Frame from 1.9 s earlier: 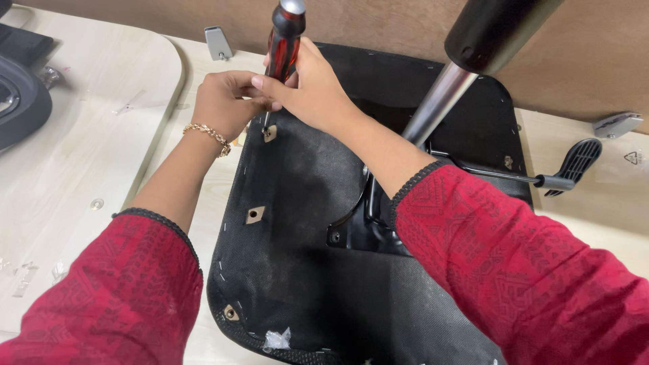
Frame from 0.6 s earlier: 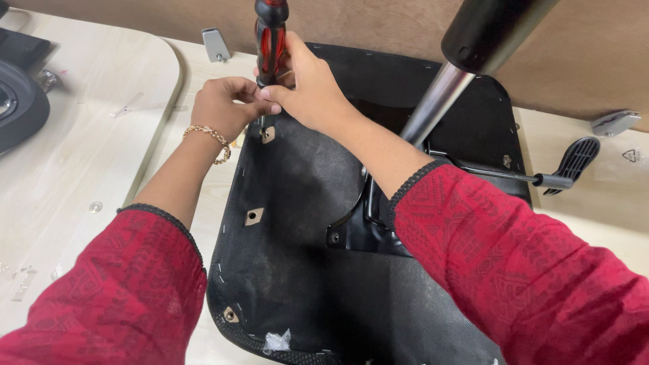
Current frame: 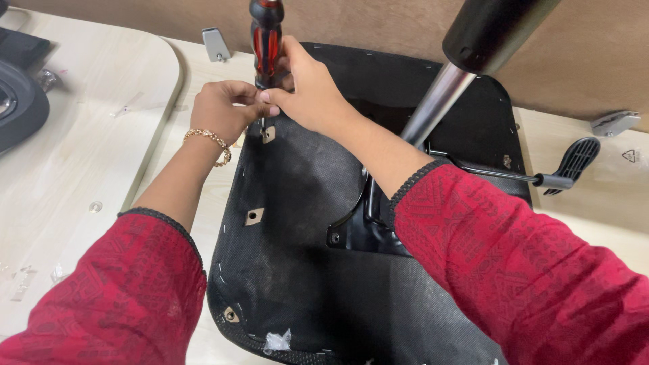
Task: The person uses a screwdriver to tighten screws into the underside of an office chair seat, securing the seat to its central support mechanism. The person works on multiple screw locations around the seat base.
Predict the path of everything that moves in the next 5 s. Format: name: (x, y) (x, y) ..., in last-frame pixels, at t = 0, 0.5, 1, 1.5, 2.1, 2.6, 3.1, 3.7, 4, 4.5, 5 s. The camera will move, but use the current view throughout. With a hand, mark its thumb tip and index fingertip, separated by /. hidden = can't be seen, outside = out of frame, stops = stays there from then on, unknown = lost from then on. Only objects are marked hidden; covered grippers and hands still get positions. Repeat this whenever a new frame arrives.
red and black screwdriver: (266, 58) (276, 63) (273, 56) (274, 57) (273, 58) (280, 59) (283, 54) (268, 55) (270, 60) stops
left hand: (274, 112)/(262, 101) (272, 119)/(266, 106) (264, 108)/(264, 103) (272, 108)/(272, 95) (268, 115)/(266, 106) (275, 131)/(265, 107) (267, 133)/(270, 124) (273, 137)/(261, 118) (260, 142)/(256, 91) (273, 131)/(256, 117) (274, 134)/(267, 129)
right hand: (264, 95)/(268, 52) (255, 93)/(258, 57) (256, 93)/(262, 46) (269, 92)/(263, 57) (260, 91)/(263, 52) (259, 94)/(269, 56) (272, 90)/(277, 33) (267, 91)/(258, 55) (257, 101)/(259, 63) (267, 91)/(256, 75) (264, 97)/(262, 78)

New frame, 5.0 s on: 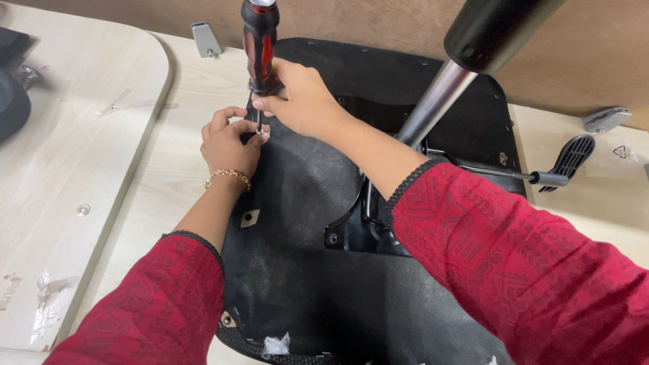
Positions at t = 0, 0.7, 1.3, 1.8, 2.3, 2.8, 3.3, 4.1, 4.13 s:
red and black screwdriver: (260, 63) (271, 62) (267, 63) (259, 61) (270, 58) (270, 50) (277, 52) (294, 43) (293, 42)
left hand: (268, 136)/(260, 132) (265, 136)/(261, 129) (257, 106)/(265, 80) (259, 112)/(264, 94) (265, 106)/(266, 98) (258, 98)/(256, 91) (262, 137)/(262, 103) (278, 145)/(252, 105) (275, 144)/(256, 108)
right hand: (257, 100)/(254, 80) (260, 99)/(259, 83) (258, 102)/(257, 83) (256, 98)/(250, 84) (257, 101)/(260, 91) (256, 85)/(266, 55) (262, 87)/(268, 51) (274, 68)/(289, 27) (274, 68)/(289, 27)

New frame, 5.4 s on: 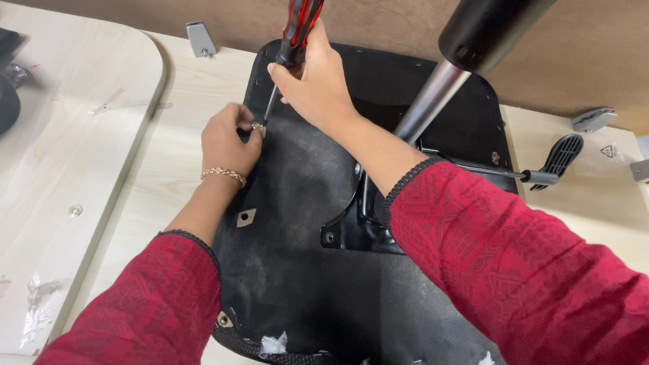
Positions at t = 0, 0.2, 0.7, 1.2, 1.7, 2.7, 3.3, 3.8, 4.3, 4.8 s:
red and black screwdriver: (293, 43) (292, 42) (290, 43) (290, 44) (292, 44) (292, 46) (296, 47) (288, 51) (299, 60) (351, 107)
metal screw: (257, 127) (260, 132) (256, 130) (256, 126) (256, 126) (258, 130) hidden hidden (199, 180) hidden
left hand: (258, 132)/(249, 124) (257, 135)/(274, 121) (257, 131)/(258, 123) (265, 133)/(251, 116) (257, 129)/(255, 127) (259, 135)/(267, 123) (238, 95)/(232, 101) (196, 166)/(187, 167) (213, 173)/(211, 171) (244, 182)/(240, 165)
right hand: (273, 66)/(292, 22) (271, 65)/(290, 25) (269, 66)/(288, 28) (270, 67)/(288, 26) (271, 66)/(290, 25) (272, 69)/(289, 34) (277, 69)/(295, 31) (272, 78)/(288, 46) (277, 94)/(294, 51) (323, 150)/(352, 81)

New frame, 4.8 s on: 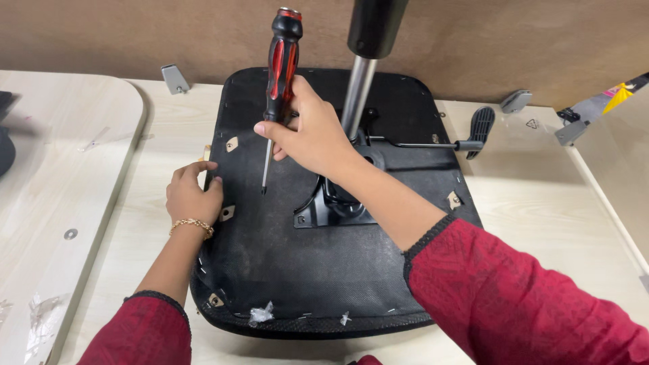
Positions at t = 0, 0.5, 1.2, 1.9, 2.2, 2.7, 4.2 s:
red and black screwdriver: (278, 93) (407, 129) (568, 179) (582, 212) (576, 218) (579, 221) (569, 223)
metal screw: hidden hidden (502, 275) (505, 273) (508, 273) (511, 273) (518, 275)
left hand: (217, 181)/(212, 168) (310, 228)/(293, 198) (442, 252)/(441, 238) (503, 282)/(499, 272) (505, 282)/(500, 273) (503, 281)/(499, 272) (506, 282)/(495, 275)
right hand: (260, 126)/(277, 76) (381, 171)/(388, 131) (547, 185)/(540, 180) (561, 220)/(559, 215) (557, 226)/(555, 220) (558, 231)/(555, 222) (557, 237)/(549, 219)

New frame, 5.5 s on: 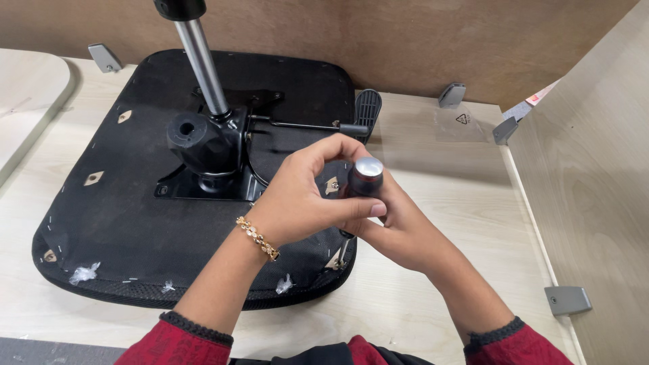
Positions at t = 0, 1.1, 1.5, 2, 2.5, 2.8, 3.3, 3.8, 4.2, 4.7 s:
red and black screwdriver: (358, 201) (381, 199) (391, 196) (385, 200) (379, 204) (373, 196) (364, 213) (362, 208) (356, 204) (371, 203)
left hand: (379, 211)/(362, 167) (317, 266)/(343, 253) (341, 269)/(342, 260) (347, 274)/(334, 261) (342, 270)/(337, 260) (344, 269)/(334, 258) (336, 270)/(342, 259) (336, 266)/(336, 257) (332, 268)/(340, 261) (340, 269)/(340, 254)
right hand: (340, 221)/(339, 175) (376, 206)/(371, 160) (387, 200)/(386, 163) (377, 211)/(376, 173) (364, 211)/(365, 183) (366, 206)/(365, 168) (360, 230)/(348, 202) (340, 223)/(340, 176) (352, 211)/(347, 153) (362, 194)/(373, 157)

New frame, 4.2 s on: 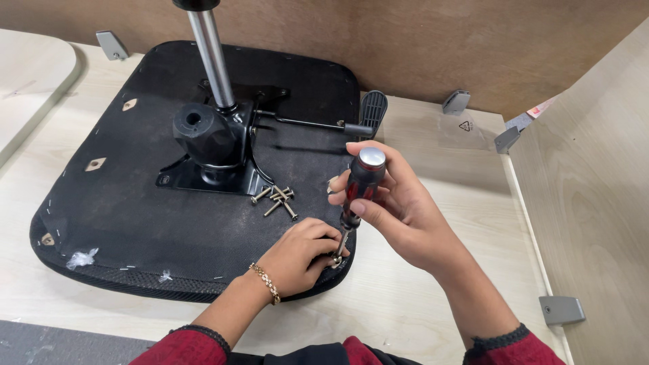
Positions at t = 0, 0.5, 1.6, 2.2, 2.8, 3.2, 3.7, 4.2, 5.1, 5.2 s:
red and black screwdriver: (357, 200) (372, 199) (367, 199) (370, 212) (380, 219) (384, 218) (419, 213) (428, 211) (412, 178) (411, 176)
left hand: (329, 264)/(338, 258) (337, 266)/(337, 251) (343, 270)/(332, 255) (345, 265)/(334, 249) (333, 263)/(348, 249) (344, 267)/(347, 255) (347, 265)/(333, 257) (345, 256)/(332, 258) (340, 267)/(332, 252) (339, 266)/(334, 253)
right hand: (353, 206)/(351, 149) (363, 190)/(376, 154) (361, 184)/(355, 166) (342, 206)/(356, 193) (355, 213)/(371, 205) (365, 213)/(377, 208) (423, 190)/(426, 190) (443, 182)/(440, 186) (417, 162)/(425, 141) (420, 158)/(422, 142)

